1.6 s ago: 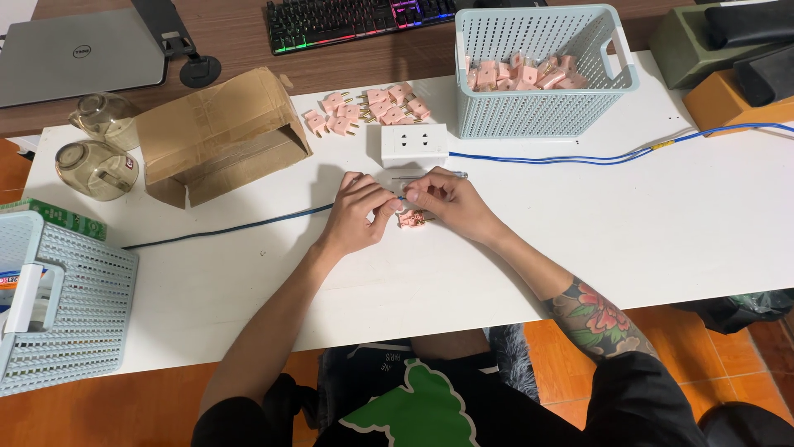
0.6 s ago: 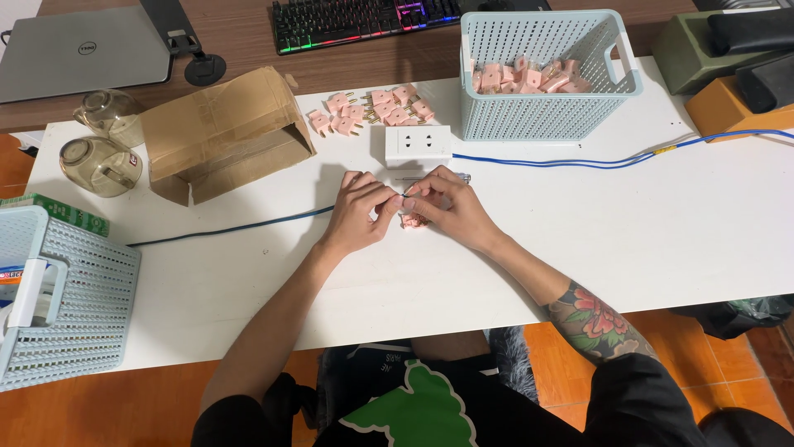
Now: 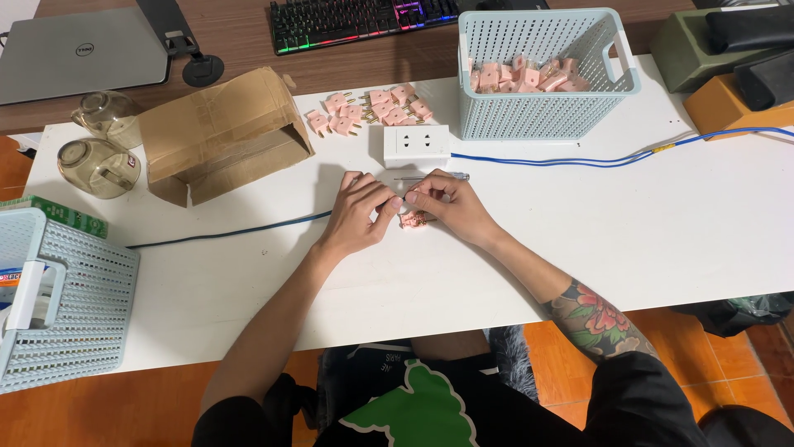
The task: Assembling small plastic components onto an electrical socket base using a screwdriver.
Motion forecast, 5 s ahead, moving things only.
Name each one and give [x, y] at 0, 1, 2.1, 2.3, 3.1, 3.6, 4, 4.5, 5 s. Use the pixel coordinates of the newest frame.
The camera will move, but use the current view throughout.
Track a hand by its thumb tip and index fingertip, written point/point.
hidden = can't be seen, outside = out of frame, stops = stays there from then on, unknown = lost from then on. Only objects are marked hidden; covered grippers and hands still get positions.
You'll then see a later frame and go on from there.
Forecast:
left hand: [401, 199]/[390, 211] [402, 197]/[385, 212] [401, 197]/[378, 216] [397, 194]/[376, 215] [401, 197]/[401, 202] [405, 200]/[405, 198] [399, 196]/[397, 197] [412, 232]/[397, 206] [409, 228]/[401, 212]
right hand: [408, 199]/[411, 201] [411, 199]/[418, 198] [401, 203]/[404, 208] [412, 189]/[410, 202] [413, 195]/[414, 196] [414, 197]/[412, 194] [426, 188]/[426, 182] [422, 211]/[424, 203] [423, 214]/[426, 206]

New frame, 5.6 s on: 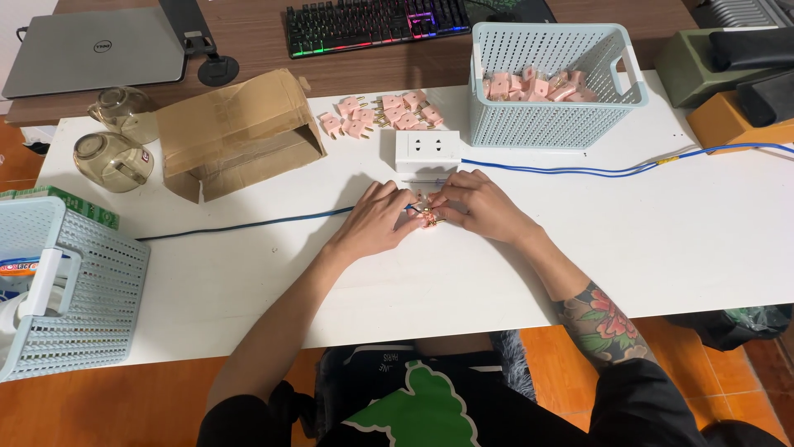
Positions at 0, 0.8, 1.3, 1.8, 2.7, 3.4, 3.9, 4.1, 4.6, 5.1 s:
left hand: [421, 222]/[409, 213] [415, 205]/[412, 205] stops

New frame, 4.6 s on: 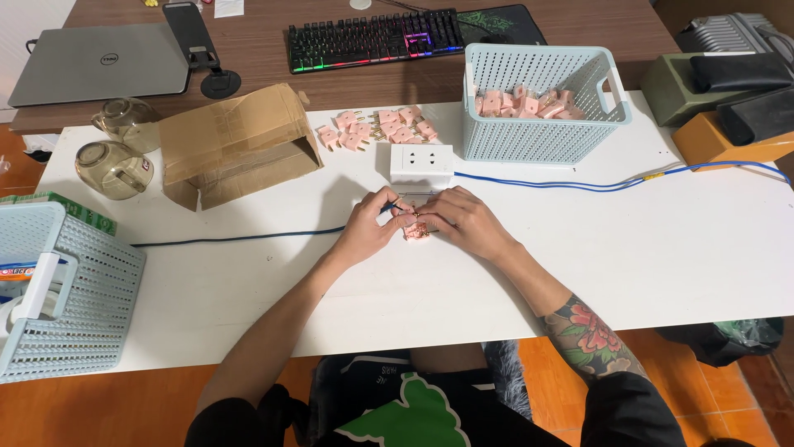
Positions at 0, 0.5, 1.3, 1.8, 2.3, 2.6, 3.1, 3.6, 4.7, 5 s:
left hand: [413, 218]/[393, 218] [409, 215]/[393, 216] [415, 240]/[396, 222] [410, 234]/[397, 220] [407, 218]/[398, 216] [403, 209]/[396, 214] [408, 213]/[401, 212] [410, 219]/[404, 214] [413, 223]/[406, 216] [416, 226]/[407, 219]
right hand: [420, 220]/[417, 214] [418, 221]/[416, 215] [430, 206]/[433, 201] [427, 208]/[429, 202] [428, 208]/[429, 202] [425, 210]/[427, 205] stops

